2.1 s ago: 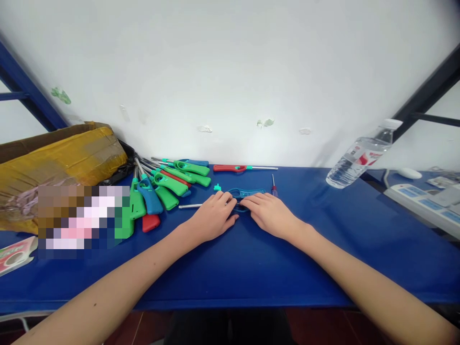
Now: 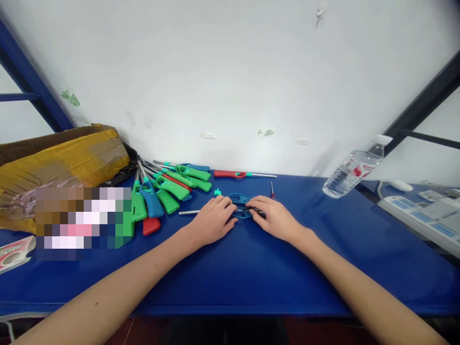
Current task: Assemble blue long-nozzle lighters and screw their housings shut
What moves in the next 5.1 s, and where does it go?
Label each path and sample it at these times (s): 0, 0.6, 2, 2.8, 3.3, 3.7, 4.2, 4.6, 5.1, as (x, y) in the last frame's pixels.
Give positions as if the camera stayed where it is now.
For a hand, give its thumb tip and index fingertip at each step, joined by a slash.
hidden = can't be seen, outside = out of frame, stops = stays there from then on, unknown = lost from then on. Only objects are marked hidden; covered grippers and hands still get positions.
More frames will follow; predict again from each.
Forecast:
small green lighter trigger: (218, 193) (218, 193) (231, 205) (232, 207) stops
left hand: (237, 219)/(238, 212) (219, 196)/(224, 188) (229, 205)/(237, 201) (236, 213)/(237, 204) (241, 217)/(239, 206) (241, 219)/(238, 208) (238, 212)/(234, 203) (240, 215)/(234, 209) (238, 212)/(236, 204)

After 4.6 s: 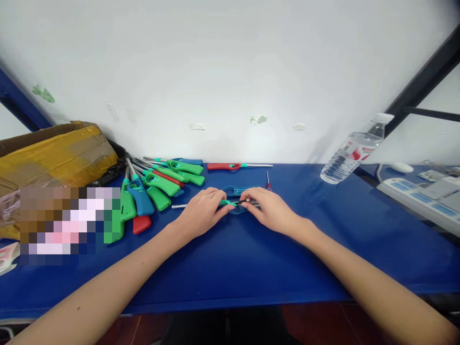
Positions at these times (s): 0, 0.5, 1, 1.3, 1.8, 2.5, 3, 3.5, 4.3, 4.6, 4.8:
left hand: (232, 208)/(227, 202) (230, 205)/(229, 197) (233, 209)/(233, 202) (233, 209)/(231, 202) (234, 211)/(231, 204) (235, 210)/(231, 204) (235, 211)/(235, 204) (233, 210)/(236, 202) (235, 212)/(237, 205) (234, 211)/(235, 205) (234, 210)/(231, 208)

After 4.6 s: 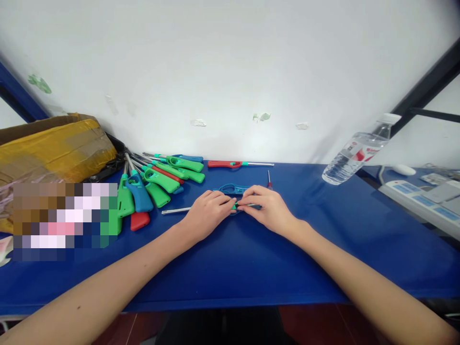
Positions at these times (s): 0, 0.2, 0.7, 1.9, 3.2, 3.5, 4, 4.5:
left hand: (235, 210)/(235, 203) (235, 209)/(231, 206) (233, 212)/(236, 210) (219, 203)/(222, 205) (220, 203)/(220, 205) (220, 202)/(220, 205) (219, 200)/(220, 203) (221, 200)/(223, 200)
right hand: (241, 206)/(237, 207) (241, 208)/(237, 208) (243, 208)/(233, 204) (233, 209)/(228, 204) (235, 203)/(229, 198) stops

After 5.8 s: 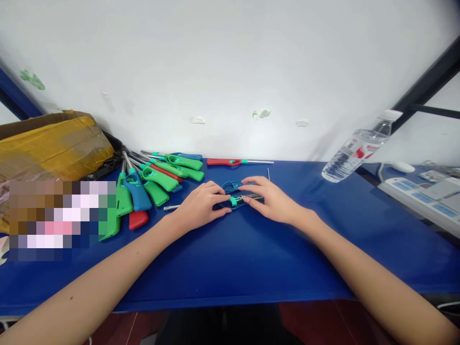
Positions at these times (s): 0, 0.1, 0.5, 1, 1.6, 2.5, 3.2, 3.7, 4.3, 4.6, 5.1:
right hand: (245, 200)/(237, 193) (248, 202)/(241, 198) (247, 202)/(242, 204) (246, 200)/(240, 203) (244, 201)/(238, 203) stops

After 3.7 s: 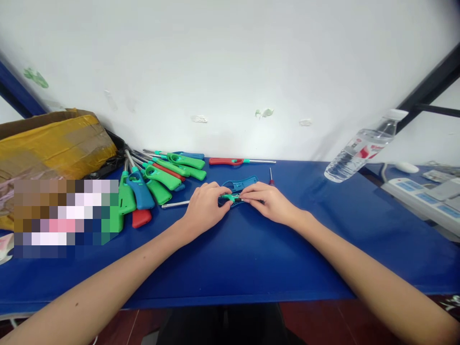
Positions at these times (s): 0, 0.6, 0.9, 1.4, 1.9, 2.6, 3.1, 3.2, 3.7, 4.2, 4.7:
left hand: (230, 201)/(231, 195) (229, 202)/(234, 201) (229, 201)/(233, 202) (233, 208)/(234, 203) (231, 205)/(234, 202) (231, 206)/(234, 201) (232, 209)/(236, 196) (231, 208)/(233, 194) (231, 213)/(231, 201) (227, 211)/(226, 203) (230, 212)/(234, 201)
right hand: (247, 200)/(239, 201) (247, 199)/(237, 200) (246, 201)/(238, 201) (246, 200)/(237, 202) (246, 200)/(237, 201) (246, 205)/(237, 202) (247, 210)/(244, 206) (247, 210)/(243, 205) (246, 211)/(243, 207) (246, 210)/(241, 205) (250, 209)/(246, 210)

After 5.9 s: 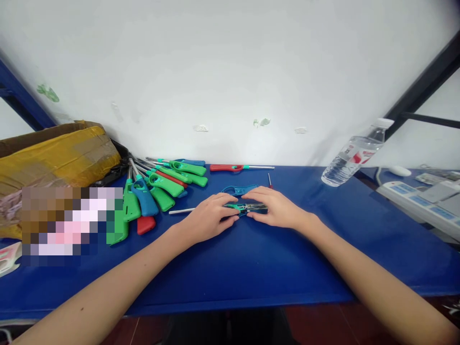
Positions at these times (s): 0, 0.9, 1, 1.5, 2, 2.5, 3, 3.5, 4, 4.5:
left hand: (236, 218)/(241, 216) (234, 217)/(241, 215) (235, 217)/(241, 214) (234, 218)/(241, 214) (233, 217)/(241, 213) (233, 217)/(241, 208) (167, 164)/(138, 151) (164, 164)/(140, 155) (233, 223)/(238, 211) (228, 218)/(233, 205)
right hand: (250, 214)/(241, 203) (254, 214)/(251, 208) (254, 213)/(251, 208) (251, 214)/(246, 208) stops

